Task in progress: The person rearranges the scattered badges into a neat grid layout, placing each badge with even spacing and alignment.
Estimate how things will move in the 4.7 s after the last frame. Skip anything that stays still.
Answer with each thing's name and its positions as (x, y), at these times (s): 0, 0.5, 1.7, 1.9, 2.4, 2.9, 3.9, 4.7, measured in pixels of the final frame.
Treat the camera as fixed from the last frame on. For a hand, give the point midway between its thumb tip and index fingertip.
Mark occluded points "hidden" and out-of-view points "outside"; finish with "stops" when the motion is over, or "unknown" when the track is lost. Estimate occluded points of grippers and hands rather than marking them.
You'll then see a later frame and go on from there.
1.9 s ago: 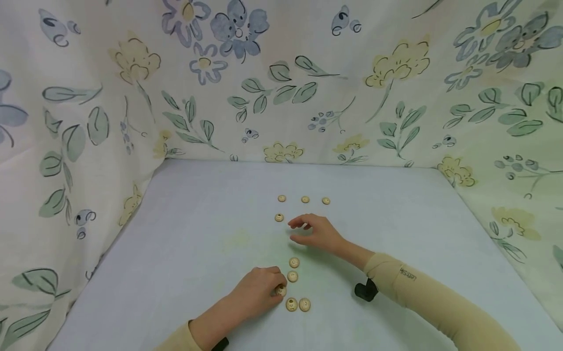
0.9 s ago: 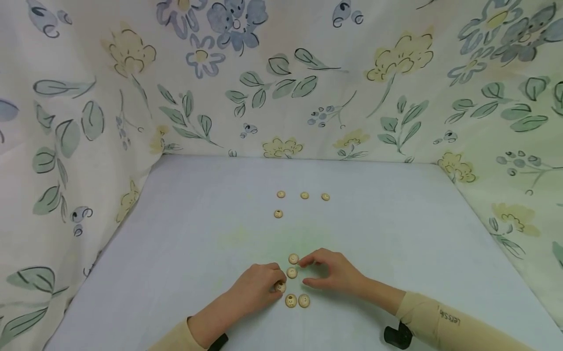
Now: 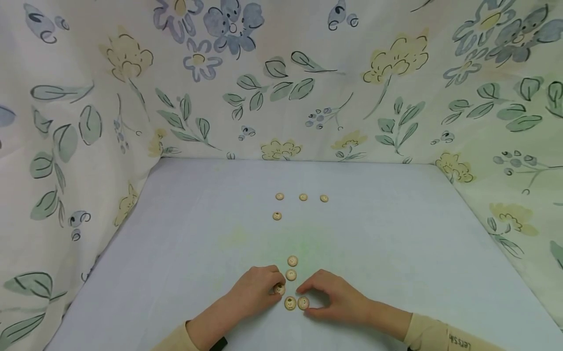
round gold badge: (304, 303) (303, 303) (302, 258) (300, 243) (300, 222) stops
right hand: (301, 305) (300, 306) (301, 259) (298, 245) (299, 223) (302, 219) (302, 221) (306, 229)

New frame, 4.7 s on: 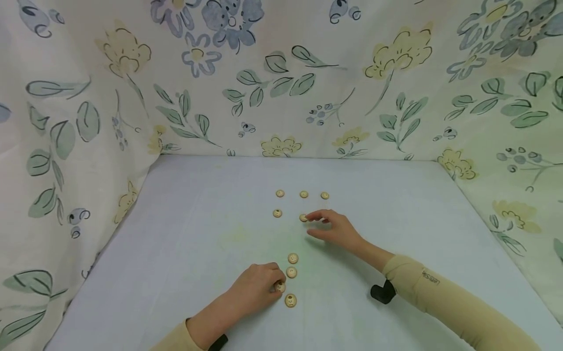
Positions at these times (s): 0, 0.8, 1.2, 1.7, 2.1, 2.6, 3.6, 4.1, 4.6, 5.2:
round gold badge: (291, 272) (291, 272) (291, 272) (291, 272) (291, 272) (291, 272) (293, 268) (308, 237) (324, 218) (327, 216)
right hand: (307, 226) (298, 268) (292, 274) (289, 275) (288, 276) (288, 275) (291, 270) (307, 238) (324, 219) (326, 217)

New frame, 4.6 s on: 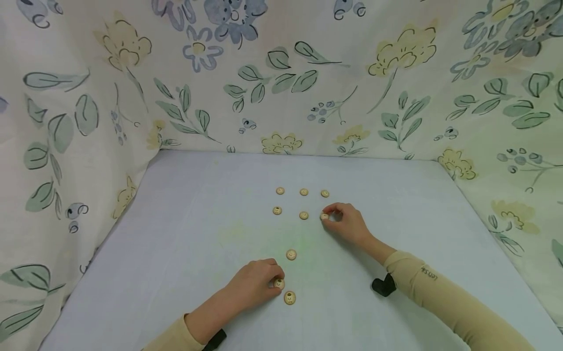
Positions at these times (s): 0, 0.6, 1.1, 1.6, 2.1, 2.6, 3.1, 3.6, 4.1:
right hand: (324, 217) (327, 215) (328, 215) (322, 221) (305, 245) (292, 259) (289, 257) stops

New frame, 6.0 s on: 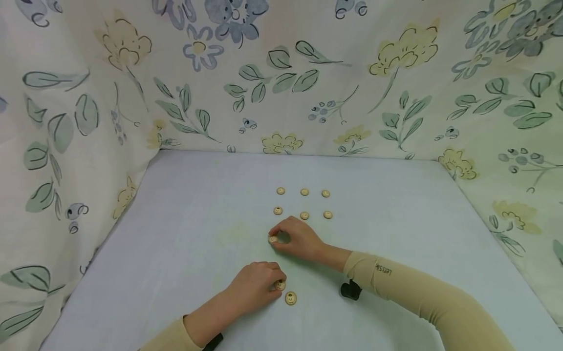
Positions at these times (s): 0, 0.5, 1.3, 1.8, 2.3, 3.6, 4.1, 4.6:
round gold badge with dark mark: (290, 298) (290, 298) (290, 298) (290, 298) (290, 298) (291, 297) (299, 265) (302, 239)
right hand: (270, 240) (271, 241) (298, 274) (295, 296) (289, 305) (287, 300) (298, 267) (301, 241)

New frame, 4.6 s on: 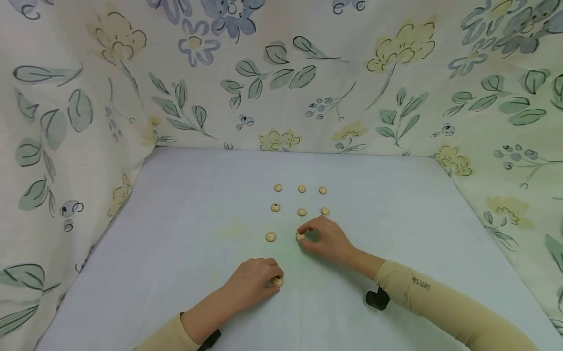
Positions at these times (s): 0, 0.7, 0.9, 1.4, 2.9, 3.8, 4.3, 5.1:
round gold badge with dark mark: (278, 281) (278, 281) (278, 281) (278, 281) (279, 281) (290, 273) (313, 240) (329, 236)
left hand: (278, 286) (278, 286) (277, 286) (277, 287) (277, 286) (287, 277) (312, 246) (324, 239)
right hand: (298, 238) (298, 239) (298, 239) (299, 239) (314, 252) (331, 275) (338, 275) (340, 274)

